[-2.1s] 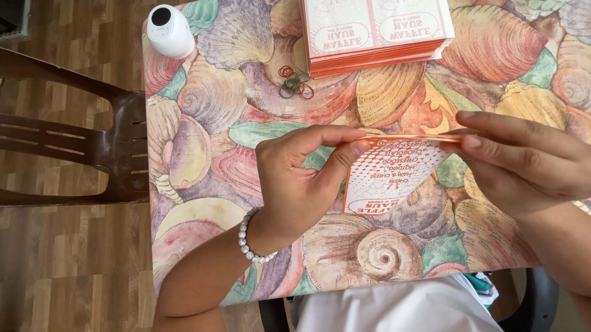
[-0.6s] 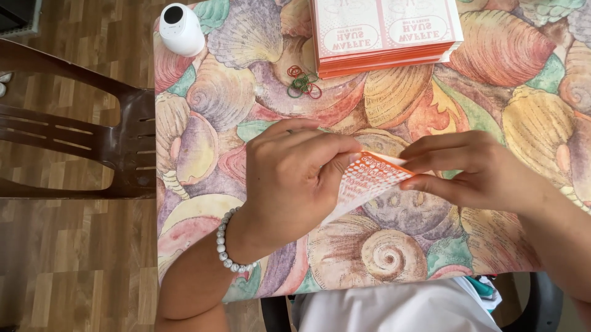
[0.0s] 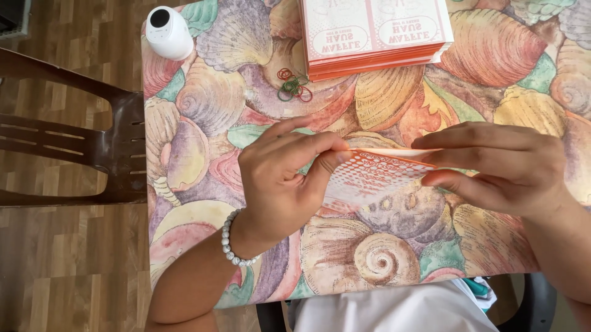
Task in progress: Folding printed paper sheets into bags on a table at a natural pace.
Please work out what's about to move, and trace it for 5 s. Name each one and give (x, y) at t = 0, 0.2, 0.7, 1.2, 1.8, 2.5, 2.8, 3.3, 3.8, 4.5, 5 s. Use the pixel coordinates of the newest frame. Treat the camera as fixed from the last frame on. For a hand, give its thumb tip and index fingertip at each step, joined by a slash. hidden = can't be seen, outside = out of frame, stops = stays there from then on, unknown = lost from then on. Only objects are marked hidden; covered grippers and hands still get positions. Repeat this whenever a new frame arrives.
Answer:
folded orange and white Waffle Haus paper bag: (377, 175) (384, 167) (396, 159) (396, 164) (405, 135) (409, 137) (409, 138) (409, 138) (409, 138) (408, 139) (404, 140)
left hand: (345, 145)/(342, 148) (340, 144)/(338, 142) (353, 151)/(350, 149) (349, 135)/(348, 134) (342, 141)/(339, 133) (370, 167)/(377, 130) stops
right hand: (425, 183)/(425, 161) (443, 173)/(454, 118) (450, 148)/(455, 143) (387, 108)/(392, 55) (368, 163)/(375, 162) (406, 176)/(404, 168) (429, 170)/(422, 164) (457, 183)/(445, 164) (470, 171)/(452, 159) (451, 172)/(433, 152) (422, 110)/(412, 111)

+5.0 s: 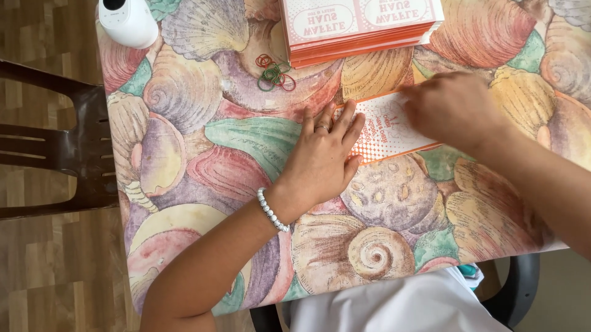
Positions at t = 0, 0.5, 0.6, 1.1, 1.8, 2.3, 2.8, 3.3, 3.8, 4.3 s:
folded orange and white Waffle Haus paper bag: (394, 124) (397, 122) (398, 123) (399, 120) (405, 124) outside outside hidden hidden hidden
white Waffle Haus sheet with faint pink print: (358, 5) (358, 5) (358, 5) (358, 5) (358, 5) (358, 5) (358, 5) outside outside outside
left hand: (363, 157)/(362, 114) (364, 157)/(363, 113) (366, 157)/(360, 113) (363, 157)/(354, 111) (350, 109)/(350, 106) (359, 44)/(352, 53) (330, 39)/(332, 28) (323, 32)/(319, 7) (316, 14)/outside (324, 18)/(316, 25)
right hand: (412, 91)/(400, 93) (423, 163)/(417, 153) (441, 160)/(428, 152) (390, 123)/(362, 107) (438, 101)/(429, 82) outside unknown

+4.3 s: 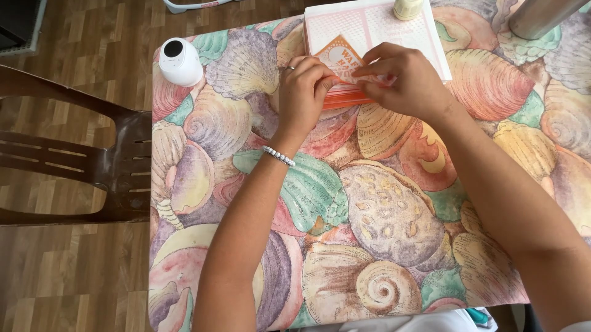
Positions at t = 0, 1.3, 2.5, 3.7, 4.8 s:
white Waffle Haus sheet with faint pink print: (374, 39) (372, 43) (361, 61) (389, 89) (391, 98)
left hand: (341, 77)/(334, 81) (332, 79)/(320, 51) (296, 58)/(293, 77) (328, 100)/(329, 82) (327, 106)/(330, 107)
right hand: (365, 81)/(355, 77) (364, 74)/(357, 55) outside (431, 103)/(445, 81) (393, 56)/(402, 68)

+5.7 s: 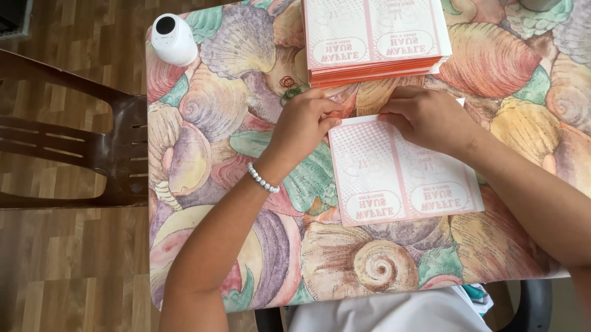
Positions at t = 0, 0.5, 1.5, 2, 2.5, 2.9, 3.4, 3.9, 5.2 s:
white Waffle Haus sheet with faint pink print: (399, 164) (400, 126) (401, 105) (399, 104) (399, 97) (395, 100) (392, 105) (397, 180) (397, 174)
left hand: (340, 121)/(344, 109) (340, 103)/(342, 87) (322, 110)/(328, 119) (325, 109)/(330, 91) (325, 110)/(331, 112) (324, 110)/(325, 125) (322, 117)/(321, 91) (311, 143)/(316, 135) (330, 136)/(330, 139)
right hand: (385, 115)/(385, 114) (434, 92)/(487, 21) (440, 115)/(460, 77) (436, 118)/(449, 94) (441, 116)/(451, 120) (446, 116)/(516, 38) (380, 56)/(397, 61) (378, 126)/(380, 126) (382, 128)/(380, 131)

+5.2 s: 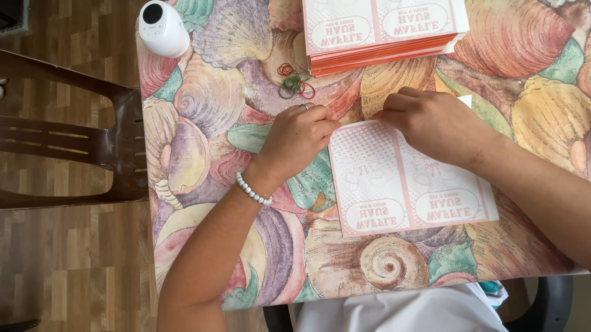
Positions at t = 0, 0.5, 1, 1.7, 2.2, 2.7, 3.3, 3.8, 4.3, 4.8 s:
left hand: (333, 129)/(334, 131) (345, 134)/(338, 138) (344, 133)/(332, 142) (330, 142)/(331, 150) (342, 135)/(331, 145) (358, 150)/(364, 125) (358, 150)/(382, 122) (367, 146)/(387, 122) (381, 143)/(410, 120) (386, 141)/(418, 118)
right hand: (390, 118)/(388, 121) (395, 135)/(380, 130) (395, 135)/(382, 128) (393, 135)/(362, 129) (392, 135)/(362, 128) (398, 132)/(396, 128) (425, 128)/(420, 126) (450, 126)/(440, 121) (451, 126)/(438, 121) (469, 122)/(459, 121)

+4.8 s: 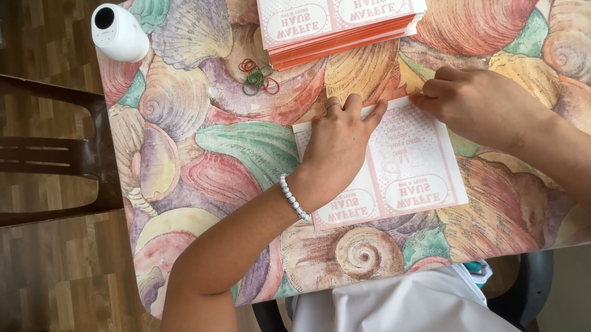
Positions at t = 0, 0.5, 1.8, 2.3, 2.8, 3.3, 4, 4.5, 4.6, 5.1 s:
white Waffle Haus sheet with faint pink print: (375, 160) (375, 159) (404, 113) (374, 123) (385, 197) (341, 176) (344, 167) stops
left hand: (352, 129)/(382, 102) (353, 128)/(378, 105) (371, 108)/(373, 96) (336, 116)/(333, 121) (343, 171)/(325, 187) (291, 151)/(282, 181) (288, 150)/(277, 130) (295, 157)/(272, 120) (296, 157)/(275, 121) (295, 155)/(272, 107)
right hand: (434, 102)/(424, 102) (444, 87)/(433, 81) outside (288, 100)/(290, 50) (295, 90)/(294, 86) (275, 111)/(300, 115) (285, 113)/(279, 106) (290, 113)/(285, 105) (289, 113)/(286, 106) (294, 115)/(291, 118)

